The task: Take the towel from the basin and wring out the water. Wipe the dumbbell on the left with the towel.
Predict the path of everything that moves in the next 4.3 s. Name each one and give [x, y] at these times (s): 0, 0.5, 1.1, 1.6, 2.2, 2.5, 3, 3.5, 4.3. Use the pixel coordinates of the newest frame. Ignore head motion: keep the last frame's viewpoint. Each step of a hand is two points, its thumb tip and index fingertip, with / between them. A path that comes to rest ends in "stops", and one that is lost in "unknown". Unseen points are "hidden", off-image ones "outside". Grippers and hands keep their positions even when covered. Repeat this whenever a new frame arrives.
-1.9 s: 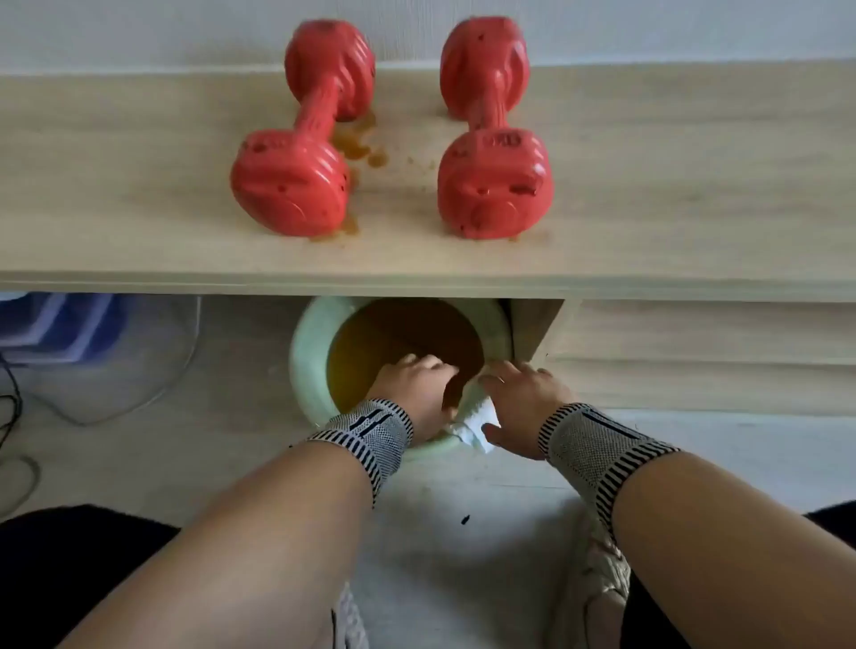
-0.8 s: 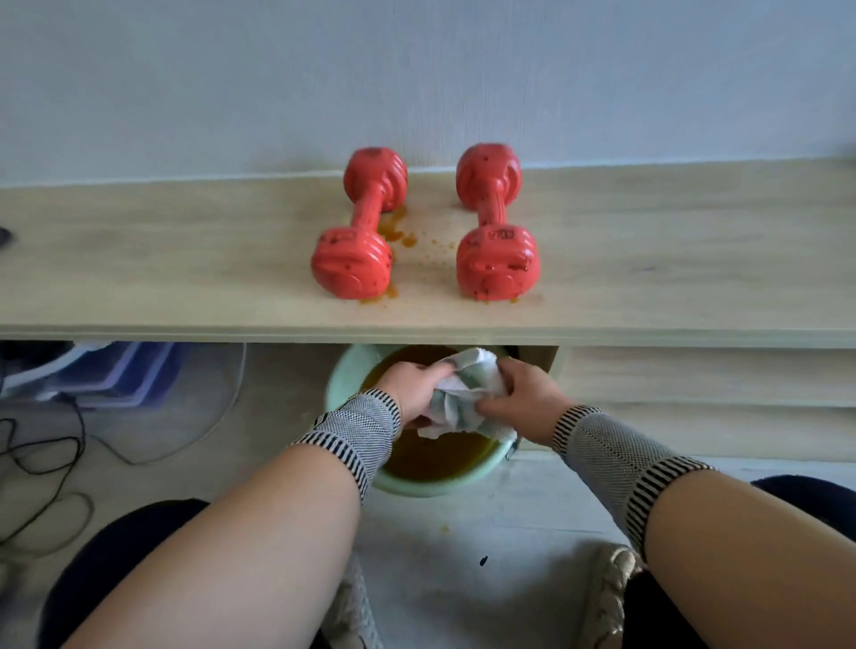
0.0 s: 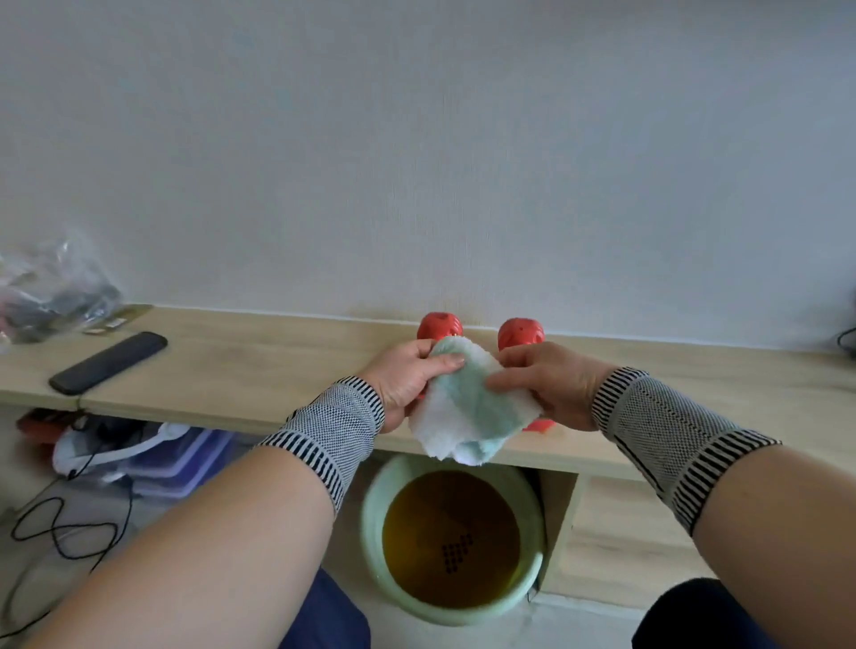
white and green towel: [468, 403] [453, 293] [440, 324] [468, 299] [470, 325] [473, 363] [449, 324] [434, 346] [437, 347]
left hand: [464, 363]/[464, 361] [455, 252]/[445, 275] [450, 285]/[447, 289] [433, 271]/[430, 291] [435, 310]/[431, 303] [405, 383]/[403, 357] [396, 361]/[407, 347] [393, 358]/[409, 352] [415, 353]/[425, 345]
right hand: [482, 380]/[477, 378] [454, 227]/[456, 253] [469, 282]/[445, 271] [454, 270]/[452, 275] [468, 297]/[463, 299] [464, 335]/[459, 329] [453, 321]/[451, 311] [445, 342]/[424, 342] [449, 341]/[427, 339]

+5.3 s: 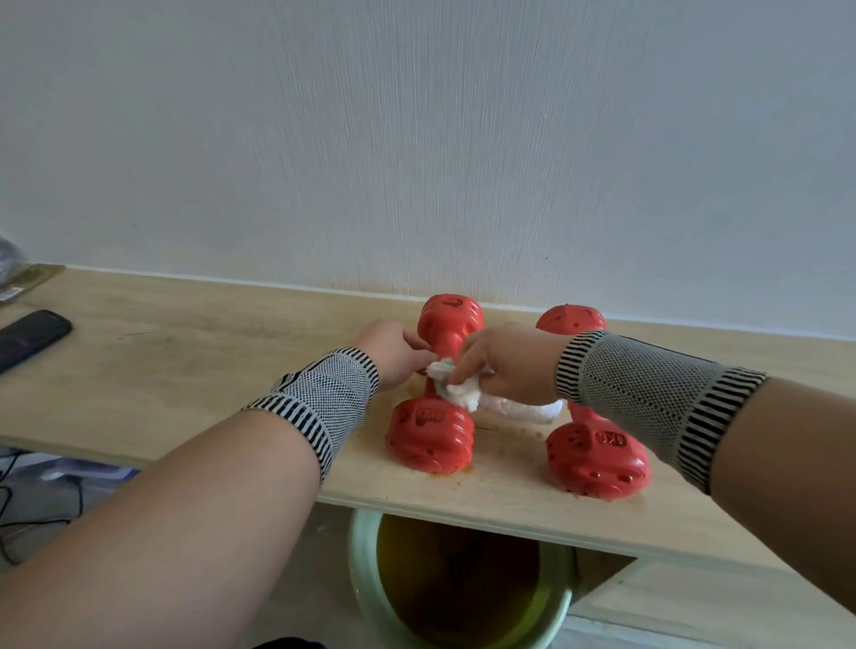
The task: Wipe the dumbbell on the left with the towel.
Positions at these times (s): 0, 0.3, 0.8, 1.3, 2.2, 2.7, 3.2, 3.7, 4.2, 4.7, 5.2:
white and green towel: [484, 396] [482, 377] [486, 376] [466, 393] [467, 385] [486, 399] [449, 402] [433, 374] [441, 382] [466, 404] [468, 399]
red dumbbell: [439, 381] [438, 381] [444, 387] [418, 388] [422, 391] [430, 388] [393, 392] [398, 389] [411, 387] [417, 385] [420, 383]
left hand: [439, 356]/[438, 355] [439, 359]/[438, 371] [450, 383]/[452, 376] [406, 384]/[418, 373] [429, 389]/[426, 381] [415, 390]/[434, 377] [376, 391]/[390, 385] [391, 382]/[397, 379] [401, 378]/[412, 372] [409, 378]/[413, 364] [410, 376]/[418, 366]
right hand: [480, 370]/[441, 379] [474, 352]/[447, 337] [470, 348]/[448, 327] [432, 373]/[408, 363] [440, 365]/[434, 347] [445, 394]/[442, 385] [413, 387]/[405, 375] [404, 353]/[393, 327] [436, 359]/[396, 361] [439, 387]/[402, 388] [439, 377]/[415, 374]

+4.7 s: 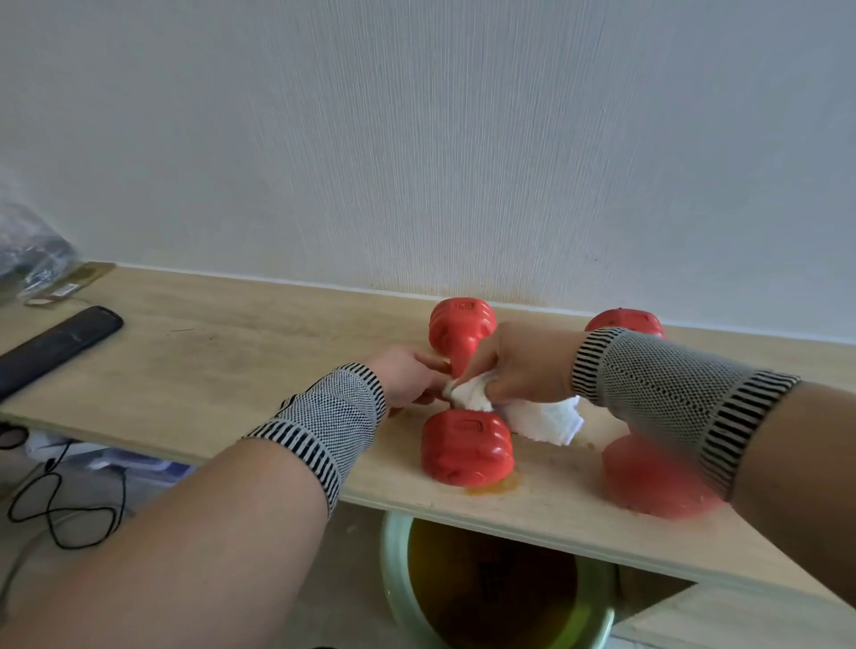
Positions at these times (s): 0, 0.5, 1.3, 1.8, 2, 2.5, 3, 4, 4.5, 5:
white and green towel: [516, 411] [518, 405] [561, 354] [514, 401] [483, 355] [494, 407] [511, 377] [499, 389] [504, 380] [500, 388]
left hand: [454, 382]/[457, 367] [456, 379]/[462, 369] [491, 387]/[474, 388] [446, 389]/[459, 383] [434, 381]/[454, 382] [433, 366]/[436, 372] [485, 387]/[461, 390] [451, 369]/[454, 373] [462, 387]/[467, 374] [456, 385]/[464, 379]
right hand: [489, 392]/[449, 392] [487, 382]/[461, 377] [526, 328]/[534, 313] [490, 383]/[465, 380] [497, 352]/[490, 364] [476, 385]/[449, 390] [495, 356]/[479, 360] [471, 361]/[454, 359] [488, 346]/[479, 353] [474, 362]/[477, 365]

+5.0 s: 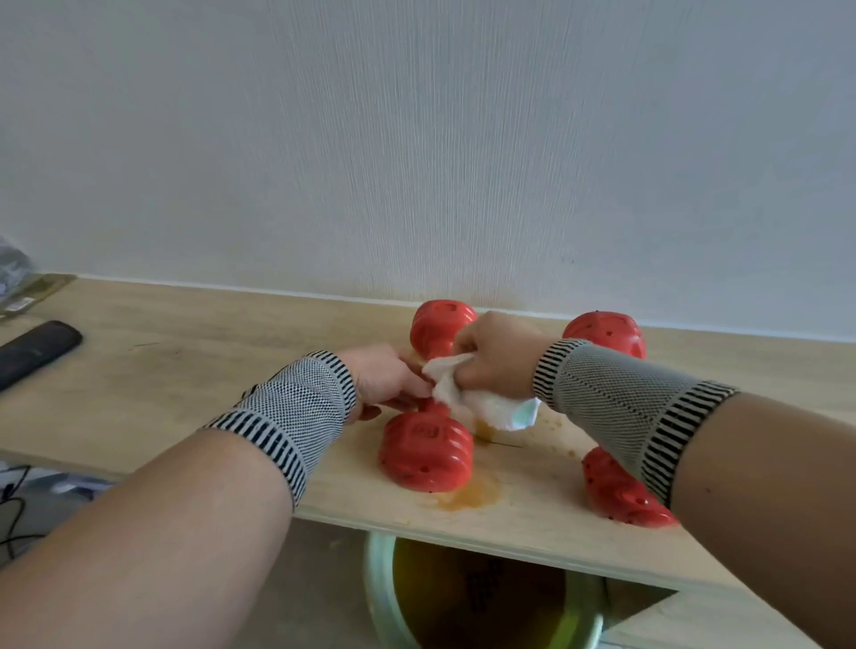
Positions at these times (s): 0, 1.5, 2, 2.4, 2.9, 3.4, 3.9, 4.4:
white and green towel: [479, 397] [529, 365] [513, 388] [483, 412] [527, 398] [509, 414] [558, 431] [497, 443]
red dumbbell: [435, 392] [480, 371] [442, 348] [448, 337] [478, 347] [474, 346] [482, 355] [439, 375]
left hand: [434, 395]/[443, 389] [514, 360]/[503, 353] [462, 342]/[464, 325] [479, 336]/[465, 315] [518, 341]/[499, 323] [504, 345]/[500, 336] [499, 349]/[507, 342] [471, 331]/[468, 354]
right hand: [451, 371]/[454, 374] [498, 310]/[497, 329] [472, 358]/[481, 373] [487, 412]/[471, 385] [519, 385]/[529, 384] [504, 410]/[512, 406] [536, 398]/[534, 395] [490, 443]/[485, 440]

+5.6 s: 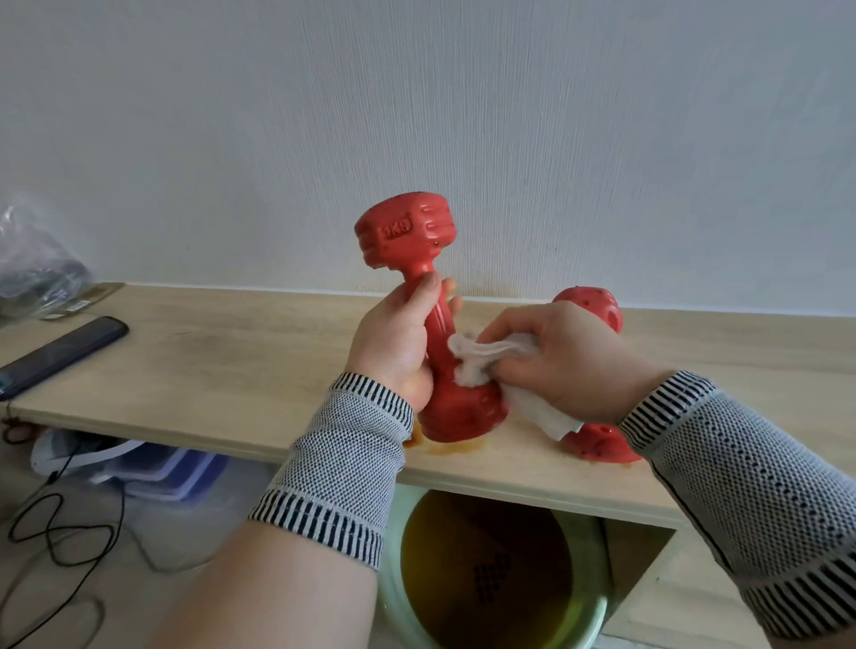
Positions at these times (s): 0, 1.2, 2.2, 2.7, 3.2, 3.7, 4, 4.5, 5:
white and green towel: [507, 379] [466, 369] [502, 376] [506, 388] [496, 376] [501, 376] [510, 384] [514, 352] [483, 355]
red dumbbell: [435, 321] [425, 329] [439, 331] [431, 336] [416, 338] [419, 334] [418, 333] [396, 314] [429, 317]
left hand: [439, 275]/[447, 275] [439, 302]/[437, 304] [431, 288]/[449, 291] [457, 298]/[451, 291] [441, 281]/[427, 297] [446, 287]/[431, 301] [444, 287]/[427, 299] [402, 267]/[400, 269] [449, 279]/[438, 277]
right hand: [485, 362]/[474, 357] [487, 365]/[445, 370] [506, 366]/[475, 360] [498, 372]/[464, 375] [506, 363]/[466, 374] [504, 365]/[461, 370] [489, 363]/[456, 372] [502, 326]/[476, 328] [495, 349]/[458, 343]

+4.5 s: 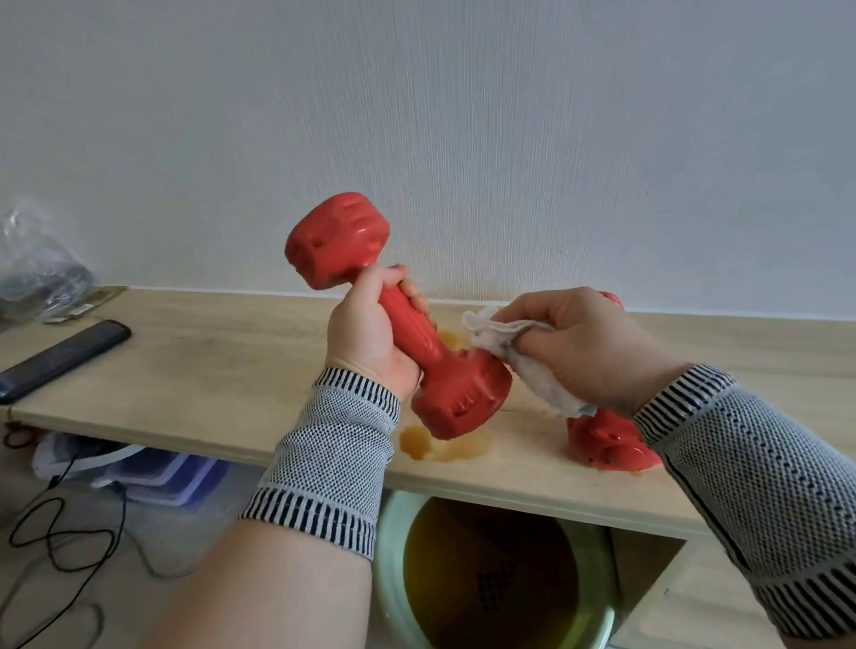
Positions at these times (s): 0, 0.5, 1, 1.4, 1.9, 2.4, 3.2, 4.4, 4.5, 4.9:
white and green towel: [522, 357] [490, 360] [495, 356] [488, 362] [472, 368] [463, 366] [488, 367] [500, 379] [500, 378] [482, 363]
red dumbbell: [401, 318] [435, 322] [446, 329] [440, 323] [431, 328] [422, 321] [435, 327] stops
left hand: [407, 270]/[405, 273] [455, 283]/[443, 281] [462, 315]/[456, 287] [464, 303]/[457, 295] [460, 301]/[436, 286] [449, 297]/[434, 279] [449, 296]/[449, 277] [454, 297]/[457, 281] [450, 296]/[453, 281] [436, 304]/[438, 293]
right hand: [509, 331]/[483, 333] [502, 354]/[464, 348] [502, 352]/[472, 351] [493, 358]/[461, 352] [489, 365]/[447, 368] [489, 367]/[448, 367] [510, 360]/[464, 362] [503, 365]/[475, 380] [503, 362]/[471, 377] [491, 363]/[451, 363]

